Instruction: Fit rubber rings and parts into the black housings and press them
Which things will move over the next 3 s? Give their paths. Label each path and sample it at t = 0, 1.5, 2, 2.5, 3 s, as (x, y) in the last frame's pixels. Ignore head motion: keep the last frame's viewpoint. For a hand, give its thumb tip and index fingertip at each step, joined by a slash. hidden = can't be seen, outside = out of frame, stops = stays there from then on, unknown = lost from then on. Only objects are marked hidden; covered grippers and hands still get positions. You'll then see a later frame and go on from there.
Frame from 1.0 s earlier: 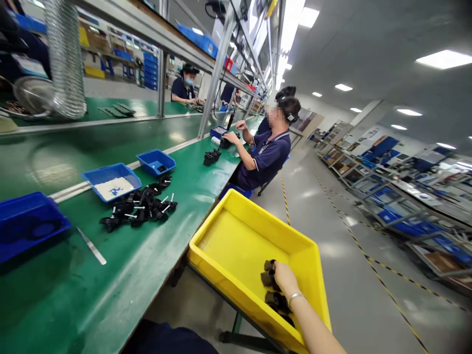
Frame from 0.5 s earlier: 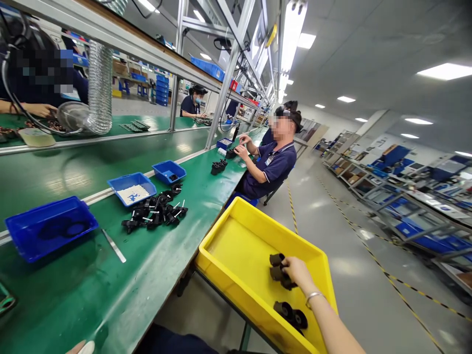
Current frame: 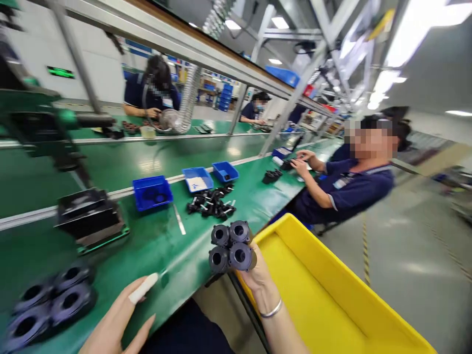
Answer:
bunch of four black housings: (232, 247) (124, 257) (120, 254) stops
right hand: (237, 247)/(233, 238) (179, 234)/(179, 237) (152, 242)/(141, 243) (150, 243)/(148, 243) (142, 244)/(146, 243)

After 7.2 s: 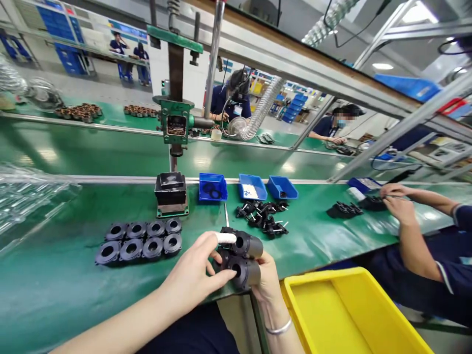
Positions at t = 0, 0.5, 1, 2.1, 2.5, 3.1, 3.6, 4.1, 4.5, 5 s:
bunch of four black housings: (240, 259) (251, 270) (265, 286) (219, 239) (200, 232) (198, 228) (198, 228) (198, 231) stops

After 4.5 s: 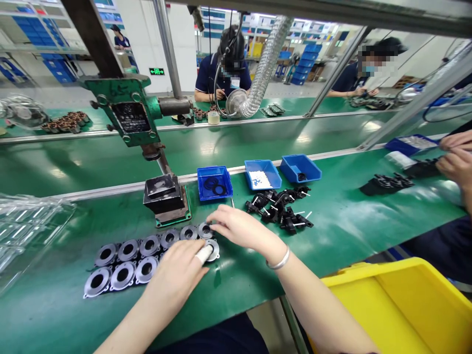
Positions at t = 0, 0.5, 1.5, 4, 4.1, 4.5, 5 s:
metal tweezers: (232, 203) (232, 203) (229, 215) (226, 177) (218, 180) (87, 237) (72, 236)
thin black rubber ring: hidden hidden hidden (215, 180) (206, 182) (108, 239) (106, 249)
left hand: (201, 263)/(206, 247) (138, 278)/(126, 237) (171, 242)/(175, 217) unknown
right hand: (212, 229)/(206, 222) (194, 269)/(192, 226) (243, 222)/(222, 216) (234, 176)/(232, 176) (230, 182)/(225, 180) (125, 238)/(111, 243) (114, 229)/(101, 235)

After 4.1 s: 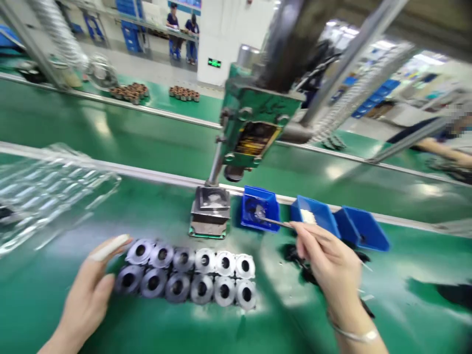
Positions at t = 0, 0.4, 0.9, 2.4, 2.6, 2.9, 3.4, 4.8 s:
metal tweezers: (284, 224) (166, 265) (144, 247) (274, 229) (270, 226) (269, 225) (270, 225) (181, 254)
thin black rubber ring: (260, 213) (149, 245) (139, 248) (140, 252) (140, 252) (140, 252) (140, 252) hidden
thin black rubber ring: hidden hidden hidden hidden hidden (259, 215) (253, 216) (149, 248)
left hand: (113, 271)/(122, 241) (123, 283)/(122, 238) (126, 285)/(126, 247) unknown
right hand: (301, 235)/(293, 228) (176, 268)/(161, 269) (161, 243)/(149, 246) (281, 232)/(274, 229) (274, 230)/(268, 228) (274, 227)/(268, 225) (284, 229)/(277, 227) (192, 264)/(177, 259)

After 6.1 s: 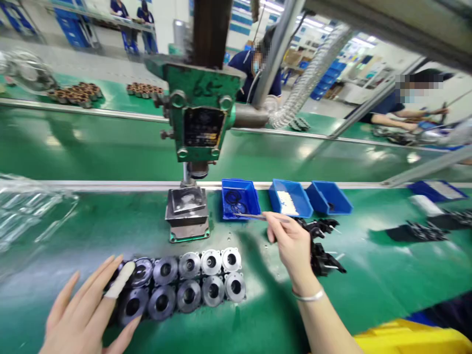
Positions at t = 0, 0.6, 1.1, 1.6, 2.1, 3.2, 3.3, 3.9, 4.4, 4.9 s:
metal tweezers: (260, 216) (191, 274) (200, 262) (201, 261) (200, 277) (259, 229) (259, 227) (243, 243) stops
thin black rubber ring: (240, 209) (166, 275) (175, 264) (176, 264) (177, 267) (170, 263) (169, 262) (167, 259) stops
left hand: (130, 304)/(134, 272) (152, 311)/(157, 268) (152, 312)/(158, 270) (155, 311)/(159, 270) (155, 309)/(160, 270) (161, 275)/(160, 261) (161, 272)/(157, 262) (156, 259)/(155, 261) (157, 261)/(155, 253) (157, 260)/(153, 260)
right hand: (271, 218)/(265, 216) (191, 278)/(178, 281) (195, 267)/(181, 266) (197, 264)/(185, 265) (202, 285)/(189, 284) (263, 229)/(261, 228) (264, 232)/(261, 232) (245, 259)/(237, 250) (165, 256)/(164, 260) (167, 256)/(164, 263)

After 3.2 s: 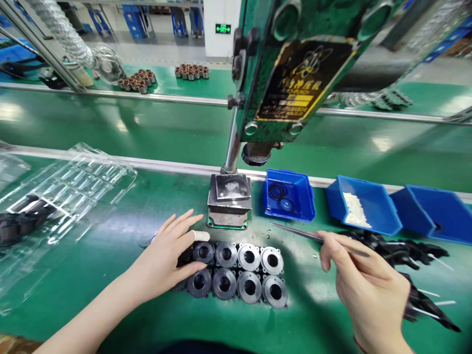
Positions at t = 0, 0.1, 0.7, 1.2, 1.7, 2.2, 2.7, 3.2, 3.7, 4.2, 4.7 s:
metal tweezers: (313, 238) (314, 235) (287, 248) stops
thin black rubber ring: (209, 250) (208, 249) (206, 245) (204, 241) (204, 245) (207, 262) (211, 272) (209, 274) (204, 259) (207, 269) (209, 271)
left hand: (200, 259)/(200, 246) (201, 256)/(197, 246) (196, 243)/(195, 244) (196, 244)/(195, 236) (197, 244)/(193, 243) (201, 256)/(199, 259) (202, 265)/(201, 272) (200, 267)/(201, 274) (189, 265)/(193, 255) (196, 275)/(198, 273) (202, 280)/(205, 282)
right hand: (327, 242)/(323, 240) (330, 246)/(324, 245) (293, 270)/(283, 257) (204, 242)/(203, 246) (207, 243)/(205, 250) (208, 268)/(209, 273) (209, 282)/(214, 289) (208, 279)/(213, 289) (217, 266)/(213, 279) (215, 268)/(212, 284) (215, 262)/(213, 270)

